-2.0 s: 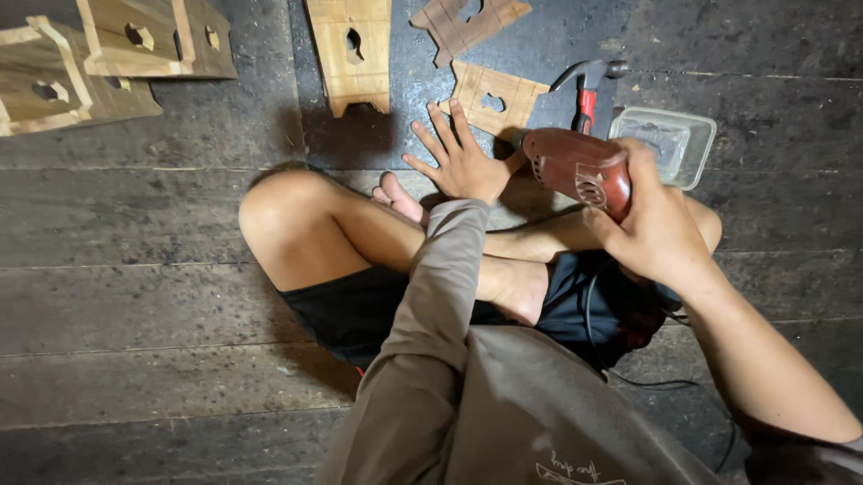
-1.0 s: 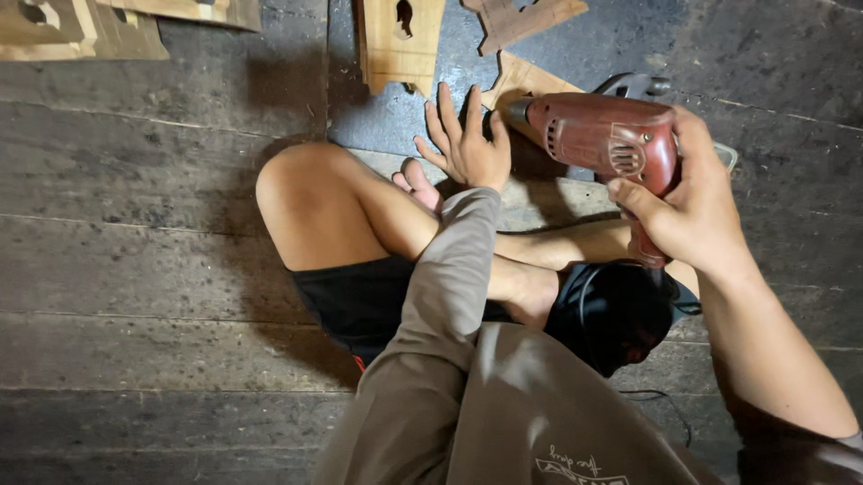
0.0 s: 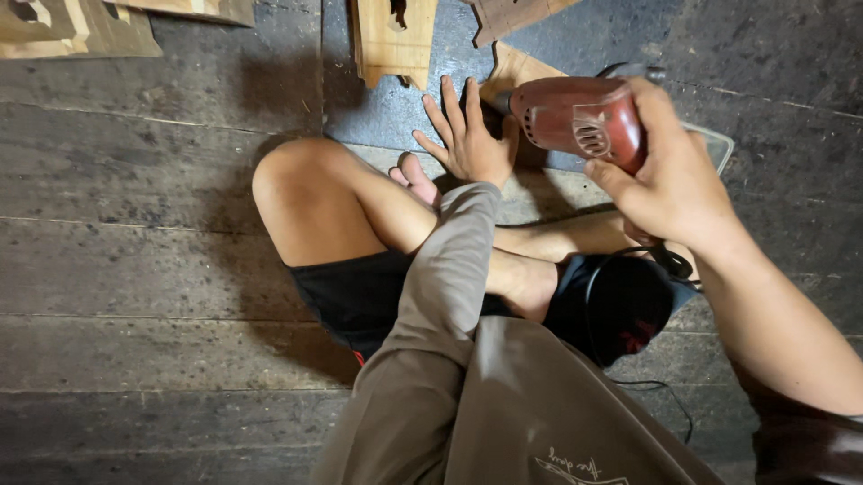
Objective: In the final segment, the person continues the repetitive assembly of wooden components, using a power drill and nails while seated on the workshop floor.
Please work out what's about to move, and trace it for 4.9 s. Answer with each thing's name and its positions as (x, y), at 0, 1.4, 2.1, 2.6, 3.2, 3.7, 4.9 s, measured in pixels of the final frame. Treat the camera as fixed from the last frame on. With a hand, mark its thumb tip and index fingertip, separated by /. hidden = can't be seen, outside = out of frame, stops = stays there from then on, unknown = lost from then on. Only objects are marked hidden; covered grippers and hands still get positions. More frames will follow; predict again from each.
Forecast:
red electric drill: (580, 121) (602, 139) (727, 183) (676, 202) (649, 198) (643, 195) (675, 150)
light wooden panel with cutout: (522, 73) (530, 87) (542, 100) (529, 130) (551, 103) (550, 101) (548, 96)
left hand: (515, 120)/(472, 80) (531, 140)/(471, 77) (530, 140)/(557, 77) (504, 144)/(521, 89) (540, 148)/(526, 76) (540, 148)/(524, 75) (505, 111)/(497, 76)
right hand: (593, 172)/(620, 83) (612, 188)/(643, 102) (719, 230)/(785, 180) (675, 245)/(724, 191) (652, 237)/(691, 184) (648, 236)/(693, 182) (678, 195)/(723, 133)

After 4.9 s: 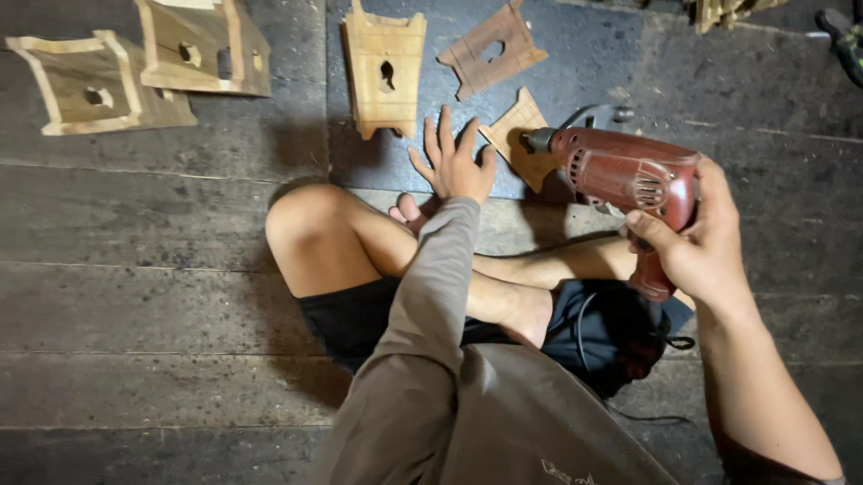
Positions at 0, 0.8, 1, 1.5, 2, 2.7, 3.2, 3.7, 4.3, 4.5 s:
red electric drill: (628, 175) (582, 161) (574, 160) (561, 156) (616, 192) (596, 184) (594, 177) (582, 175) (568, 170) (567, 174)
light wooden panel with cutout: (526, 137) (520, 126) (521, 126) (520, 121) stops
left hand: (489, 153)/(479, 124) (491, 147)/(482, 122) (493, 149)/(484, 122) (518, 166)/(480, 117) (500, 150)/(483, 107) (499, 156)/(487, 113) (502, 154)/(488, 116) (502, 153)/(487, 115) (526, 161)/(484, 115) (523, 163)/(483, 115)
right hand: (637, 214)/(667, 158) (594, 199)/(618, 137) (583, 201)/(612, 131) (567, 197)/(592, 124) (624, 231)/(655, 176) (602, 220)/(628, 170) (600, 213)/(627, 162) (594, 217)/(627, 148) (570, 209)/(598, 138) (569, 213)/(596, 142)

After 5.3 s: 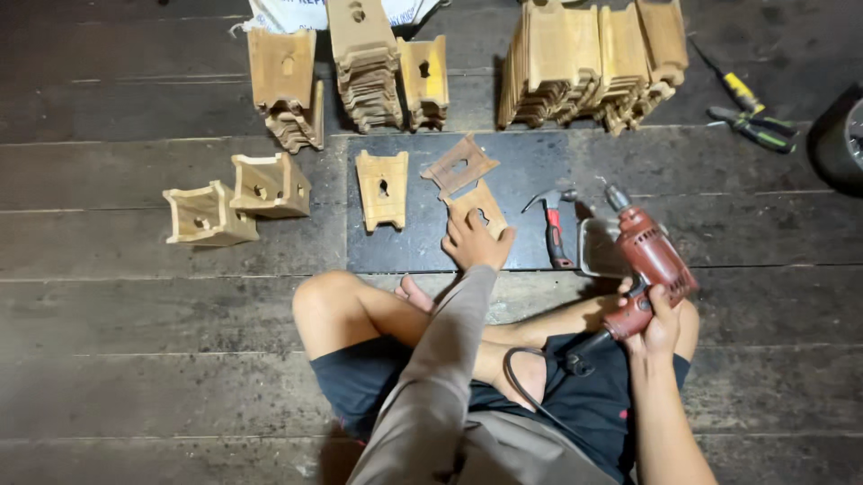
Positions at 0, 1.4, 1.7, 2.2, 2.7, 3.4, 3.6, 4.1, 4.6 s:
red electric drill: (650, 256) (629, 245) (619, 255) (584, 256) (572, 257) (549, 248) (539, 245) (532, 239) (518, 216)
light wooden panel with cutout: (479, 213) (385, 184) stops
reddish-brown wooden panel with cutout: (460, 164) (470, 173) (489, 242) (486, 222) (492, 220) (492, 219) (490, 217) (491, 217) (481, 214)
left hand: (508, 234)/(474, 211) (480, 204)/(462, 182) (479, 246)/(477, 229) (490, 251)/(462, 226) (495, 252)/(470, 219) (509, 248)/(468, 216) (514, 248)/(468, 217) (511, 252)/(468, 218) (470, 235)/(442, 213)
right hand: (656, 280)/(660, 262) (629, 269)/(646, 255) (623, 277)/(639, 263) (585, 285)/(609, 256) (576, 283)/(594, 248) (557, 281)/(574, 228) (545, 278)/(557, 224) (546, 265)/(551, 216) (533, 241)/(542, 194)

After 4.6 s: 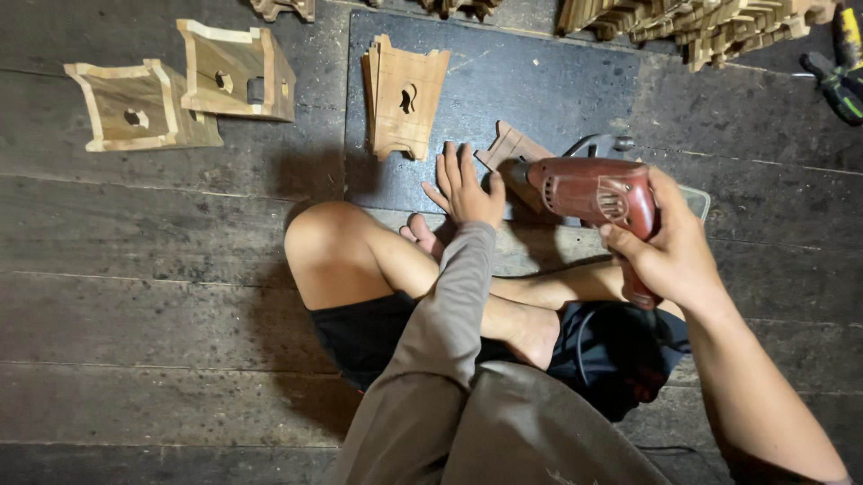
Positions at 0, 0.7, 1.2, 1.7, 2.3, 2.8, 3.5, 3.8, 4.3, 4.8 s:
red electric drill: (593, 191) (568, 179) (559, 179) (549, 172) (589, 200) (584, 200) (574, 200) (605, 206) (681, 238) (656, 241)
left hand: (497, 179)/(469, 145) (491, 173)/(480, 152) (494, 174)/(476, 152) (508, 183)/(480, 147) (504, 191)/(480, 146) (506, 191)/(481, 147) (527, 195)/(479, 149) (515, 203)/(479, 146) (506, 190)/(482, 141) (509, 196)/(506, 137)
right hand: (608, 231)/(633, 169) (583, 215)/(605, 160) (576, 221)/(595, 153) (555, 210)/(578, 140) (603, 236)/(628, 178) (599, 236)/(623, 176) (580, 239)/(600, 172) (621, 247)/(639, 188) (686, 279)/(729, 223) (663, 279)/(700, 227)

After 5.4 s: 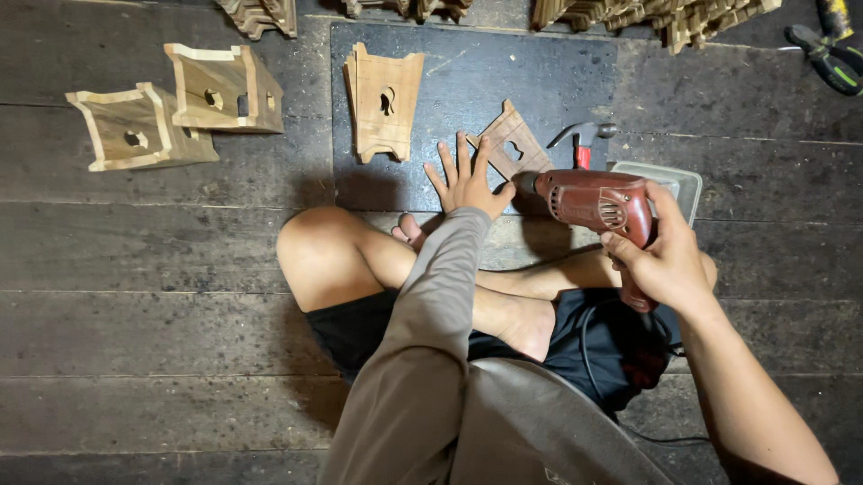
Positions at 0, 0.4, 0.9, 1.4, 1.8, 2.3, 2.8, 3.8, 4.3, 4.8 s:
red electric drill: (596, 202) (589, 200) (570, 192) (585, 184) (553, 153) (537, 152) (524, 142) (569, 171) (555, 169) (546, 172)
reddish-brown wooden panel with cutout: (511, 148) (511, 149) (509, 147) (510, 148) (502, 139) (501, 133) (498, 131) (506, 143) stops
left hand: (512, 189)/(485, 138) (512, 190)/(485, 139) (528, 195)/(482, 140) (516, 201)/(481, 138) (480, 158)/(469, 134) (480, 159)/(471, 135) (497, 171)/(466, 130) (497, 173)/(468, 128) (508, 181)/(466, 129) (517, 181)/(467, 133)
right hand: (609, 236)/(634, 186) (605, 236)/(627, 183) (577, 231)/(602, 162) (601, 219)/(612, 160) (569, 189)/(586, 130) (556, 187)/(574, 127) (544, 178)/(553, 110) (586, 205)/(602, 148) (570, 207)/(590, 138) (552, 208)/(568, 140)

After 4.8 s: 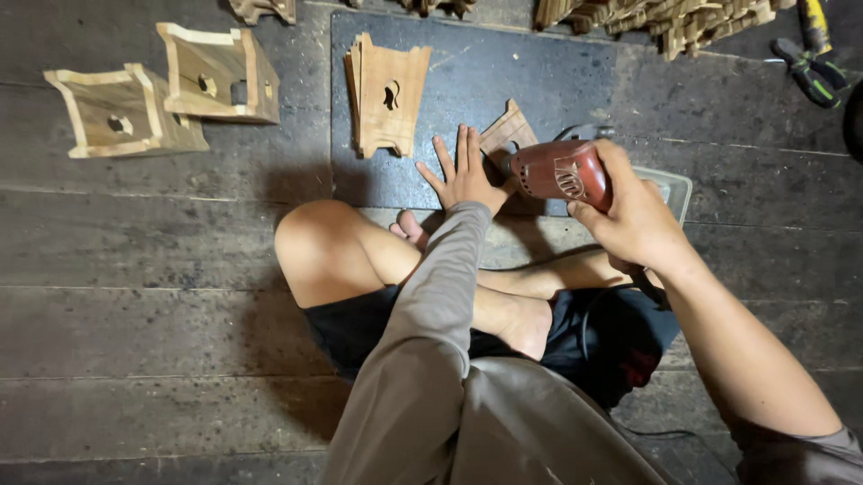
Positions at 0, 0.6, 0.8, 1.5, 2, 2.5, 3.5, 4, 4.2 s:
red electric drill: (561, 172) (695, 233) (698, 239) (709, 242) (693, 235) (688, 227) (672, 235) (621, 224) (610, 220)
reddish-brown wooden panel with cutout: (510, 140) (513, 154) (516, 146) (393, 90) stops
yellow-stained wooden panel with cutout: hidden outside outside outside outside outside (517, 168) (514, 155) (514, 154)
left hand: (521, 181)/(471, 131) (512, 176)/(470, 138) (542, 167)/(486, 132) (418, 128)/(377, 89) outside outside (508, 191)/(488, 156) (511, 189)/(478, 145) (513, 189)/(480, 144)
right hand: (567, 208)/(583, 141) (713, 274)/(712, 248) (706, 282)/(694, 260) (716, 283)/(710, 245) (700, 278)/(693, 243) (697, 271)/(692, 238) (678, 274)/(705, 250) (631, 259)/(667, 215) (623, 255)/(657, 211)

